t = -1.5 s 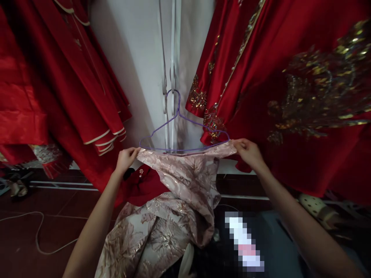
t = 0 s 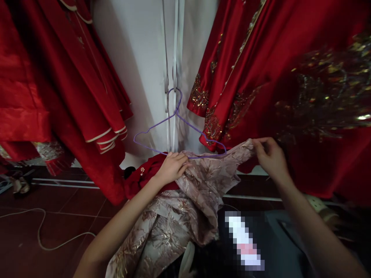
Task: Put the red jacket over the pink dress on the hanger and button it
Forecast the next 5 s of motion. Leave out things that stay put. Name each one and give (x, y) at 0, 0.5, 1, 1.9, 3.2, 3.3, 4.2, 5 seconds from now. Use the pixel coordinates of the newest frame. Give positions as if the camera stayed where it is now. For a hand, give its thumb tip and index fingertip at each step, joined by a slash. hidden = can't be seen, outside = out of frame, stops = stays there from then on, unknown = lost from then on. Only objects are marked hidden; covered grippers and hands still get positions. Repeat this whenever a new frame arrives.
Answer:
pink brocade dress: (194, 197) (194, 198) (189, 196) (186, 195) (187, 197) (188, 196) (186, 200) (186, 200)
small red jacket: (145, 175) (145, 175) (145, 175) (145, 175) (142, 178) (142, 173) (153, 162) (147, 161)
left hand: (192, 166)/(187, 166) (198, 166)/(193, 166) (156, 151)/(157, 151) (139, 148)/(140, 147) (138, 149)/(139, 152) (135, 140)/(138, 143) (164, 128)/(162, 134) (156, 128)/(156, 134)
right hand: (254, 143)/(253, 144) (224, 133)/(223, 135) (216, 126)/(218, 127) (216, 125)/(220, 126) (215, 126)/(220, 128) (217, 126)/(221, 129) (195, 141)/(200, 145) (176, 141)/(175, 150)

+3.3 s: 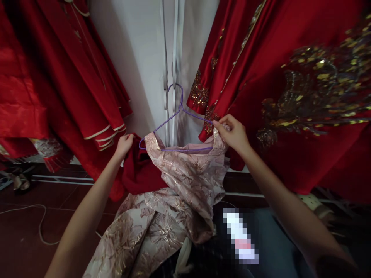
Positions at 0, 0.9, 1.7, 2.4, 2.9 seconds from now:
small red jacket: (139, 170) (148, 159) (144, 158) (147, 158) (147, 157)
left hand: (134, 137)/(136, 140) (162, 125)/(160, 132) (154, 125)/(154, 131) (154, 129)/(152, 137) (152, 128)/(151, 136)
right hand: (215, 123)/(220, 126) (193, 139)/(198, 143) (174, 138)/(173, 148) (201, 128)/(202, 127) (198, 129)/(201, 128)

